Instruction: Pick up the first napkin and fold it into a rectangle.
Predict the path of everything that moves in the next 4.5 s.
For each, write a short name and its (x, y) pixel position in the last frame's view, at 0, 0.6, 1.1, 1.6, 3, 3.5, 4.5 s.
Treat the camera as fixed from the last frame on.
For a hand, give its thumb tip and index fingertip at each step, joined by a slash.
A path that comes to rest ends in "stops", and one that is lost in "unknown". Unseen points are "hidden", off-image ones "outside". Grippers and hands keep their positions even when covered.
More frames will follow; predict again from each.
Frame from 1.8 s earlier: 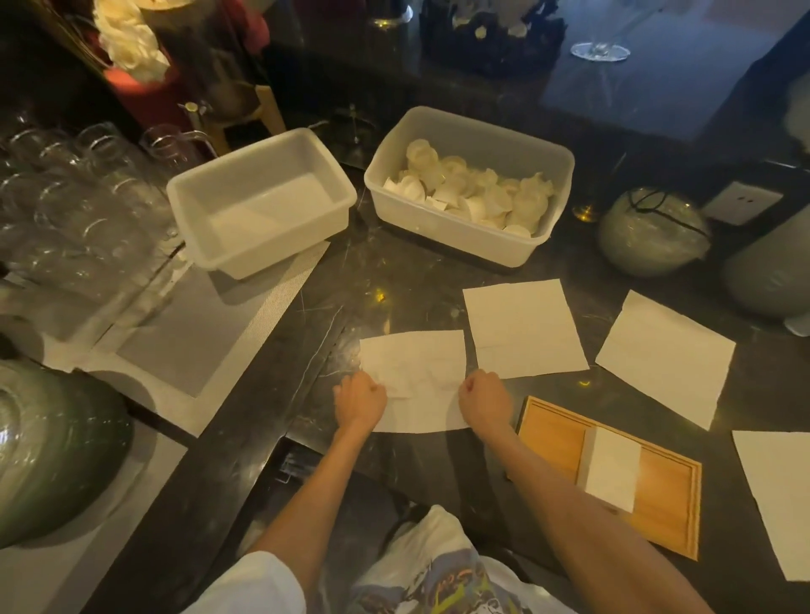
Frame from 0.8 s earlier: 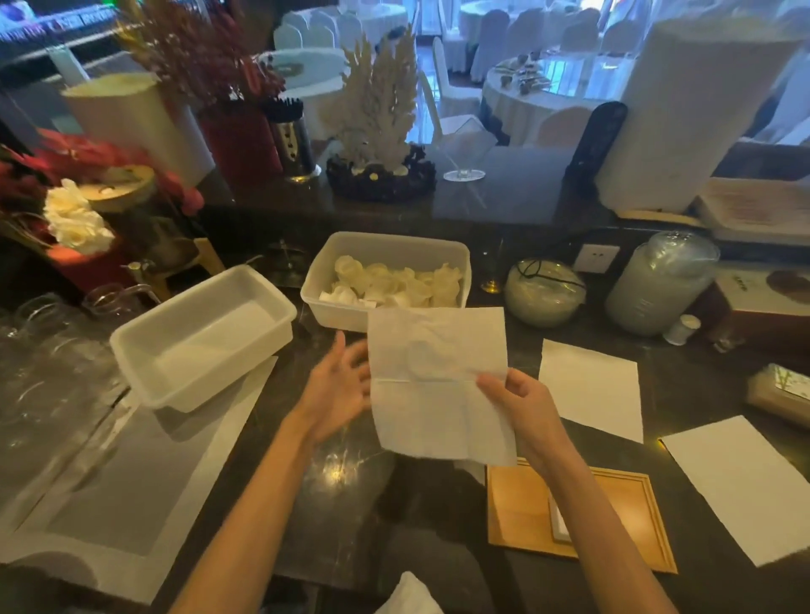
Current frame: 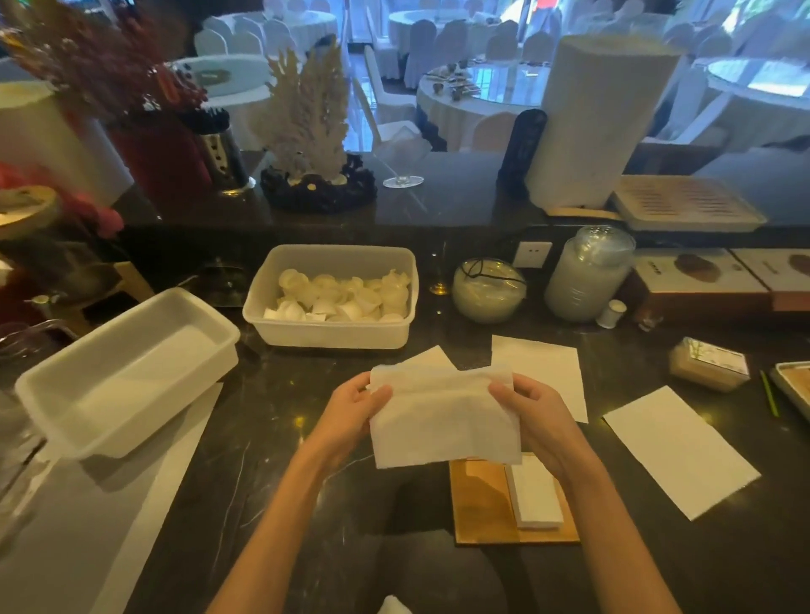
white paper napkin: (444, 413) (522, 354) (559, 341) (594, 354) (540, 355) (551, 339) (598, 327)
left hand: (394, 387)/(397, 373) (448, 343)/(471, 334) (483, 316)/(512, 318) (565, 359)/(579, 332) (519, 319)/(521, 318) (526, 316)/(528, 310) (555, 273)/(557, 266)
right hand: (488, 380)/(486, 374) (580, 347)/(574, 337) (618, 319)/(618, 316) (567, 323)/(545, 324) (570, 326)/(572, 319) (588, 308)/(584, 304) (632, 272)/(635, 270)

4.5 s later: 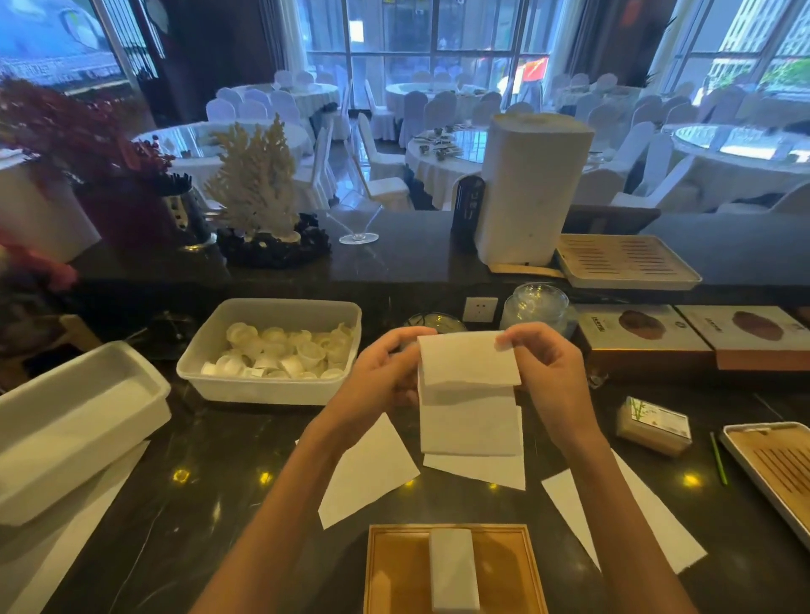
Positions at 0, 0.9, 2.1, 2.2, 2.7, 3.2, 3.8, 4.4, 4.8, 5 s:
white paper napkin: (470, 398) (460, 395) (457, 390) (459, 397) (457, 407) (450, 427) (463, 477) (454, 564) stops
left hand: (424, 343)/(434, 334) (435, 371)/(428, 350) (426, 377)/(430, 367) (424, 381)/(432, 370) (429, 388)/(430, 376) (440, 423)/(432, 416) (446, 465)/(444, 461) (440, 557)/(432, 555) (433, 559)/(429, 558) (427, 552)/(425, 553)
right hand: (505, 342)/(498, 341) (480, 374)/(480, 369) (477, 383)/(478, 361) (479, 384)/(475, 367) (472, 391)/(468, 379) (455, 414)/(483, 372) (474, 443)/(472, 449) (468, 557)/(473, 537) (465, 560)/(473, 536) (477, 551)/(483, 535)

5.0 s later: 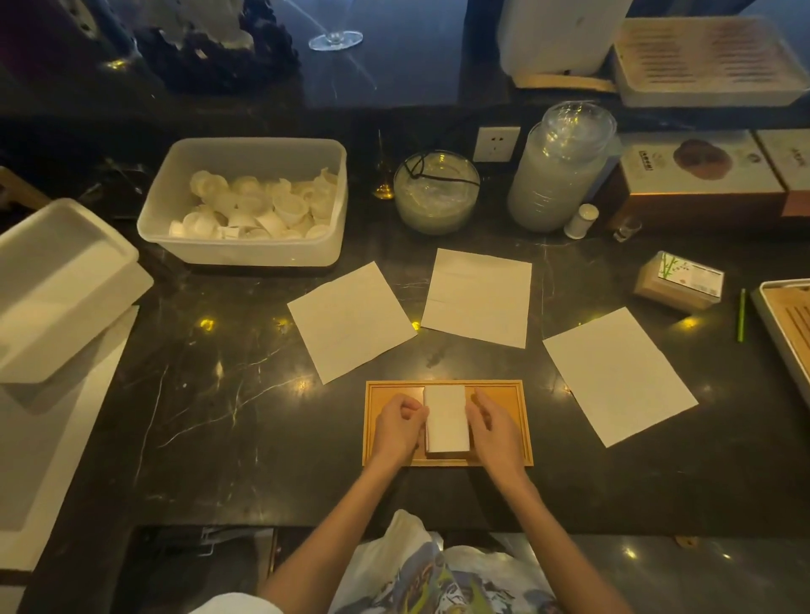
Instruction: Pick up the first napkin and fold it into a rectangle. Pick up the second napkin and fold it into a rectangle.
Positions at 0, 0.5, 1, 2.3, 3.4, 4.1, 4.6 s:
white paper napkin: (351, 322) (351, 322) (351, 322) (336, 317) (333, 265) (436, 313) (436, 277)
left hand: (422, 405)/(419, 406) (429, 418)/(436, 407) (431, 422)/(429, 388) (316, 344)/(291, 345) (331, 214)/(356, 175) (385, 268)/(399, 261) (367, 260)/(385, 255)
right hand: (470, 405)/(478, 390) (467, 414)/(464, 404) (460, 426)/(463, 389) (401, 311)/(410, 305) (386, 265)/(384, 253) (508, 275)/(508, 266) (526, 257)/(516, 253)

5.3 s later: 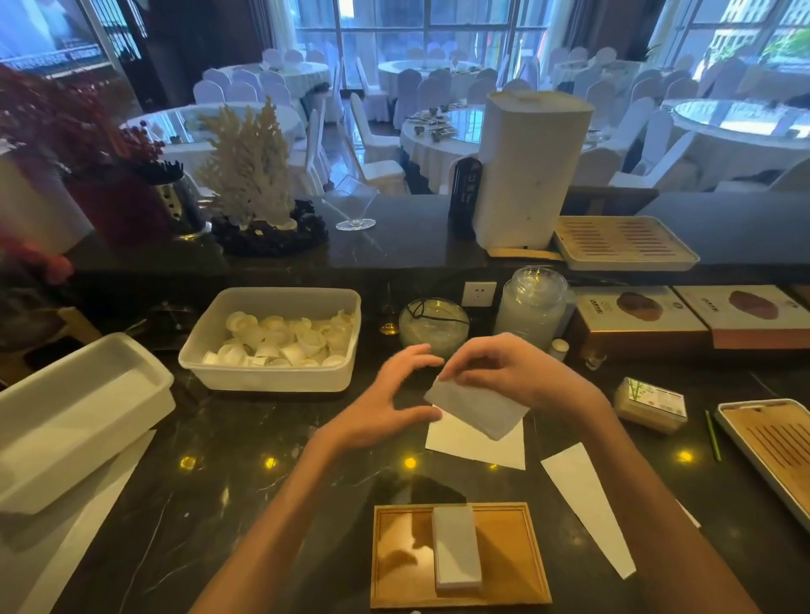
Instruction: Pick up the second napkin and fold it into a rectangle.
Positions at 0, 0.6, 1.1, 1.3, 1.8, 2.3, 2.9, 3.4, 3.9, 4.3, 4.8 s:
white paper napkin: (477, 405) (432, 408) (428, 399) (434, 397) (444, 412) (465, 398) (462, 393) (461, 381) (456, 384) stops
left hand: (441, 407)/(445, 364) (420, 378)/(422, 371) (410, 363)/(415, 366) (411, 367)/(416, 363) (415, 370)/(427, 358) (419, 348)/(429, 343) (429, 368)/(432, 358) (429, 367)/(430, 357) (428, 371)/(427, 355) (425, 370)/(433, 357) (415, 359)/(429, 348)
right hand: (455, 377)/(439, 371) (466, 366)/(464, 362) (461, 371)/(451, 370) (463, 376)/(459, 374) (473, 373)/(468, 359) (496, 348)/(492, 339) (504, 349)/(498, 348) (494, 348)/(485, 333) (475, 376)/(474, 362) (482, 379)/(481, 368) (485, 377)/(480, 379)

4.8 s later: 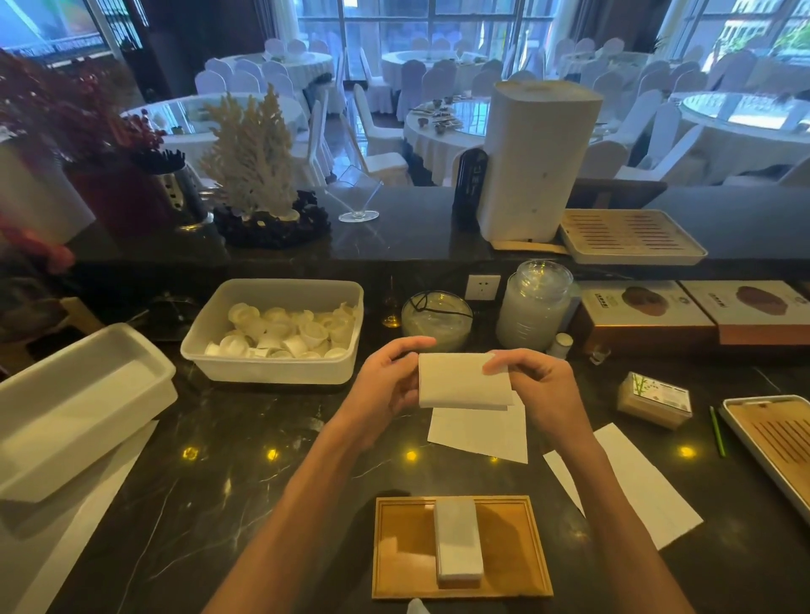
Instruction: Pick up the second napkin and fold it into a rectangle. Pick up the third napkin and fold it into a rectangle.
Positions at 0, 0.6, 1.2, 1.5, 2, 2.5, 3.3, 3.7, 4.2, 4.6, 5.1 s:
white paper napkin: (463, 380) (456, 375) (456, 400) (464, 420) (461, 528) (458, 536) (459, 533) (457, 533) (457, 537) stops
left hand: (419, 351)/(433, 340) (429, 361)/(430, 349) (444, 385)/(447, 382) (446, 400)/(453, 402) (444, 517)/(440, 517) (439, 522)/(436, 520) (466, 561)/(456, 522) (460, 562)/(449, 515) (458, 564)/(452, 520) (428, 529)/(426, 516) (421, 396)/(420, 409)
right hand: (490, 369)/(485, 371) (482, 365)/(483, 345) (479, 375)/(478, 360) (479, 404)/(484, 398) (480, 519)/(478, 508) (477, 529)/(479, 519) (476, 534)/(480, 521) (475, 536)/(484, 514) (473, 543)/(472, 528) (489, 528)/(490, 518) (525, 415)/(523, 428)

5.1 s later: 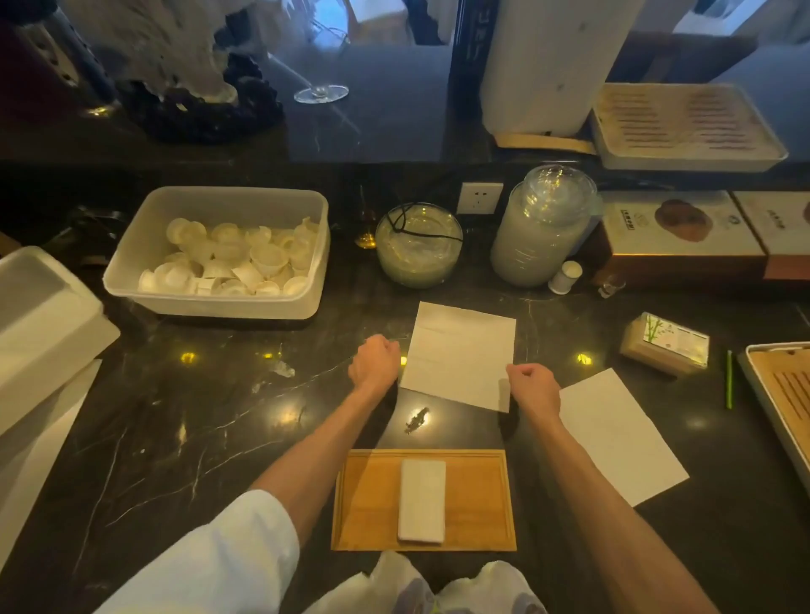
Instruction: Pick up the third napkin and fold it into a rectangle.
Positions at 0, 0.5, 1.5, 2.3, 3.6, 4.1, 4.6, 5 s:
white paper napkin: (459, 354) (463, 355) (409, 456) (395, 438) (424, 435) (418, 463) (389, 463) (391, 457)
left hand: (391, 342)/(391, 355) (415, 371)/(417, 382) (414, 419)/(425, 388) (329, 418)/(335, 377) (341, 354)/(362, 351) (437, 421)/(457, 402) (395, 396)/(406, 375) (387, 388)/(405, 379)
right hand: (511, 364)/(507, 379) (507, 369)/(508, 376) (478, 444)/(477, 425) (479, 412)/(476, 390) (539, 398)/(518, 410) (435, 394)/(392, 379) (455, 375)/(447, 374) (463, 365)/(454, 367)

